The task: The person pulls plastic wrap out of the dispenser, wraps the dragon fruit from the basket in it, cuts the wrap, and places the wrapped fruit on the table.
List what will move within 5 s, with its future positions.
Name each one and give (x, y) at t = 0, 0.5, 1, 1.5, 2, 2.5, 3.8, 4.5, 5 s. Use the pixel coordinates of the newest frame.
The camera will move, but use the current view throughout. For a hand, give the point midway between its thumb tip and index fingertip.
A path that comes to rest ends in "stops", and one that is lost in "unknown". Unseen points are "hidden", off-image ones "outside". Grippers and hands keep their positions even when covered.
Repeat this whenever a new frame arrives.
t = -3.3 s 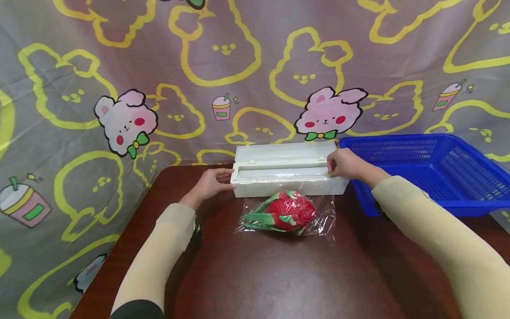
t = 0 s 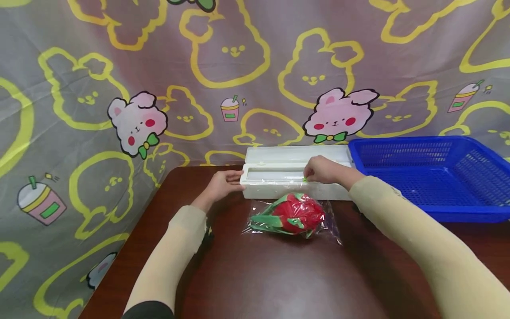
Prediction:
left hand: (243, 180) (244, 180) (245, 180) (245, 180) (244, 180) (244, 181) (245, 180) (291, 174) (309, 175)
right hand: (307, 181) (306, 180) (313, 182) (315, 184) (326, 180) (317, 184) stops

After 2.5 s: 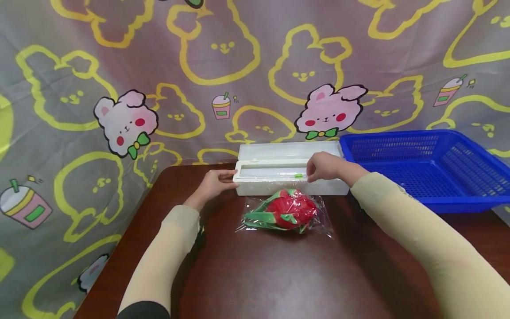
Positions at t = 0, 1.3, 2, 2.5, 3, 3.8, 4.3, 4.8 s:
left hand: (237, 179) (238, 178) (284, 171) (301, 171) (295, 173) (241, 172) (240, 175) (240, 177)
right hand: (310, 180) (315, 175) (313, 179) (313, 178) (313, 179) (314, 179) (312, 177) (297, 175)

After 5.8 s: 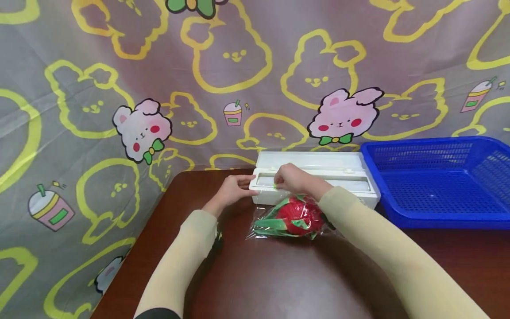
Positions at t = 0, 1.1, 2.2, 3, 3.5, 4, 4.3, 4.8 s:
small green slide cutter: hidden (271, 185) (256, 185) stops
left hand: (256, 184) (257, 185) (256, 185) (256, 184) (256, 185) (255, 185) (250, 183) (251, 195)

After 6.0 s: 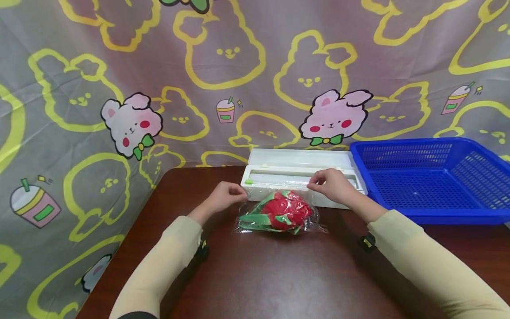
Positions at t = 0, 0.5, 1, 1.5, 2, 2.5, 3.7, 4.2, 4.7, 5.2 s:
left hand: (247, 199) (251, 196) (254, 205) (249, 186) (258, 204) (261, 216) (267, 195) (267, 205) (266, 213) (251, 217)
right hand: (309, 188) (312, 189) (317, 194) (316, 190) (308, 199) (303, 209) (295, 196) (294, 201) (294, 206) (305, 214)

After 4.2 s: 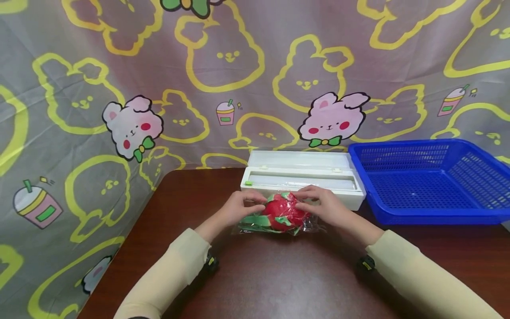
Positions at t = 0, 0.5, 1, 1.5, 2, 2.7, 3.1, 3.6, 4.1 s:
left hand: (266, 206) (266, 213) (251, 218) (243, 223) (241, 218) (248, 218) (248, 217) (250, 220) (256, 213)
right hand: (293, 202) (293, 206) (305, 215) (309, 212) (311, 213) (309, 216) (312, 221) stops

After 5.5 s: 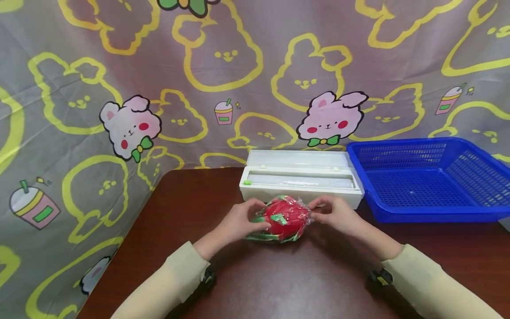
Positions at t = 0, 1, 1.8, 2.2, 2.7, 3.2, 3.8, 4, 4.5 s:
left hand: (269, 217) (271, 211) (274, 209) (279, 211) (276, 221) (275, 219) stops
right hand: (310, 213) (298, 202) (293, 219) (298, 218) (302, 216) (302, 212) (305, 211) (305, 214) (310, 209)

